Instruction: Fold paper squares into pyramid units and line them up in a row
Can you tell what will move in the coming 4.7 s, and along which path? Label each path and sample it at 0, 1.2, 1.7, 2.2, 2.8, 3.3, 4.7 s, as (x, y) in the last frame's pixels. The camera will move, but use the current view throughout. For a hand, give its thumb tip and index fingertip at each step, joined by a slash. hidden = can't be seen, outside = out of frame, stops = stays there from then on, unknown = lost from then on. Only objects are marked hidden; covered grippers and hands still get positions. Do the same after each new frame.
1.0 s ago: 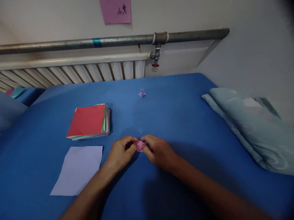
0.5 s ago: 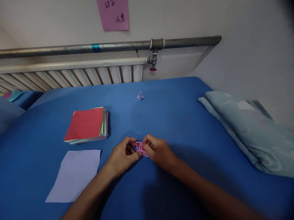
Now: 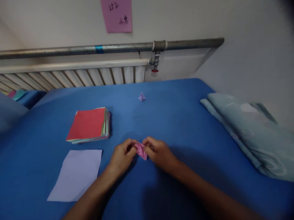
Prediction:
left hand: (138, 146)/(141, 146) (137, 146)/(138, 149) (137, 145)/(138, 149) (138, 145)/(138, 149) (139, 148)/(139, 148) (140, 151)/(140, 148) (131, 147)/(131, 150)
right hand: (144, 147)/(142, 149) (141, 145)/(143, 149) (142, 144)/(143, 147) (142, 145)/(142, 145) (143, 147)/(141, 144) (143, 148)/(140, 143) (148, 156)/(145, 162)

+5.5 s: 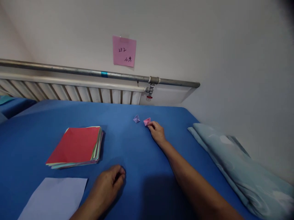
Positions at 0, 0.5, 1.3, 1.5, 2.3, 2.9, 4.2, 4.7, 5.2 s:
left hand: (123, 175)/(123, 180) (124, 174)/(123, 180) (124, 174)/(124, 181) (124, 174)/(124, 180) (122, 174)/(123, 179) (122, 174)/(124, 179) (120, 176)/(124, 176) (75, 199)/(76, 186) (48, 199)/(32, 185)
right hand: (149, 126)/(147, 127) (147, 122)/(145, 123) (147, 122)/(145, 123) (147, 122)/(145, 123) (148, 125)/(146, 122) (147, 122)/(145, 121) (152, 139)/(149, 137) (153, 146)/(149, 145) (153, 146)/(148, 145)

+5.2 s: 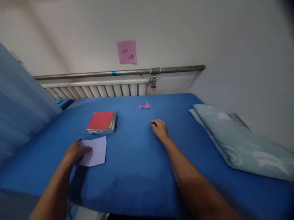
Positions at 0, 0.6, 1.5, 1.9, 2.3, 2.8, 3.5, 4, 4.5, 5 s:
lavender paper square: (93, 152) (113, 147) (132, 157) (138, 162) (141, 159) (141, 161) (140, 159) (141, 157) (137, 161) (135, 160)
left hand: (90, 146)/(82, 140) (106, 143)/(102, 138) (124, 161)/(123, 150) (120, 173)/(122, 161) (128, 156)/(129, 153) (129, 156)/(128, 148) (127, 171)/(139, 163) (128, 171)/(135, 163) (138, 171)/(140, 171) (135, 169)/(138, 167)
right hand: (153, 124)/(149, 124) (138, 140)/(136, 136) (142, 173)/(135, 164) (153, 172)/(146, 170) (154, 160)/(153, 150) (153, 158)/(152, 148) (153, 158)/(151, 149) (150, 156)/(147, 146) (149, 161)/(145, 154) (151, 166)/(148, 166)

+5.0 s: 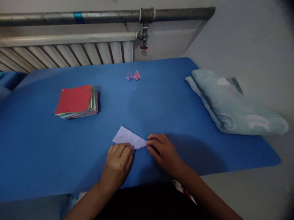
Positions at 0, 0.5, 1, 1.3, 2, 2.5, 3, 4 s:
lavender paper square: (129, 139) (129, 138) (129, 139) (129, 137) (130, 138) (132, 139) (138, 150) (139, 155)
left hand: (132, 150)/(134, 147) (131, 146)/(130, 148) (129, 146)/(126, 149) (129, 149)/(135, 145) (136, 151)/(136, 146) (138, 155)/(136, 147) (133, 156)/(134, 154) (131, 160)/(136, 157)
right hand: (149, 145)/(145, 145) (147, 141)/(149, 144) (148, 141)/(149, 144) (148, 142)/(144, 139) (151, 146)/(147, 145) (147, 149)/(141, 143) (142, 152)/(138, 149) (152, 160)/(143, 157)

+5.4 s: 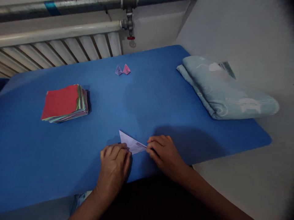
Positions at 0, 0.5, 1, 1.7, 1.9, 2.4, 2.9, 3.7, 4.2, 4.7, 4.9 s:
lavender paper square: (132, 144) (131, 144) (132, 144) (130, 145) (130, 145) (129, 146) (130, 156) (132, 119) (128, 97) (125, 99) (122, 98)
left hand: (128, 151)/(130, 153) (128, 151)/(128, 152) (125, 151)/(128, 146) (120, 167)/(131, 155) (121, 166)/(131, 155) (118, 148)/(116, 138) (119, 148)/(119, 139) (130, 114)/(127, 113) (119, 99)/(121, 99) (118, 96)/(119, 104) (115, 95)/(117, 103)
right hand: (148, 146)/(147, 150) (148, 146)/(148, 150) (148, 145)/(149, 150) (147, 148)/(141, 142) (144, 147)/(143, 145) (145, 145)/(145, 149) (143, 146)/(134, 143) (127, 112)/(129, 111) (126, 93)/(129, 95) (130, 87)/(127, 95) (129, 86)/(126, 94)

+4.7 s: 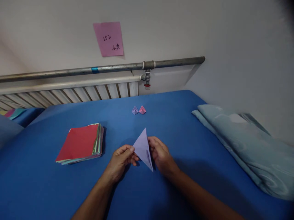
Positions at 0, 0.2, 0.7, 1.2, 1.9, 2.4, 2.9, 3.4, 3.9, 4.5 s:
lavender paper square: (143, 150) (140, 149) (142, 154) (146, 155) (142, 159) (140, 156) (140, 154) (140, 151) (136, 160) (137, 162)
left hand: (136, 146)/(136, 152) (134, 146)/(133, 152) (135, 148)/(136, 154) (138, 149)/(137, 155) (138, 156)/(137, 147) (133, 155)/(135, 147) (135, 153)/(136, 144) (132, 152)/(134, 145) (134, 147)/(133, 152) (135, 150)/(134, 152)
right hand: (149, 138)/(145, 143) (150, 138)/(144, 144) (149, 139)/(147, 147) (142, 150)/(143, 146) (143, 150)/(142, 153) (146, 149)/(138, 146) (147, 149)/(139, 144) (149, 149)/(142, 149) (145, 155)/(136, 156) (146, 155)/(137, 152)

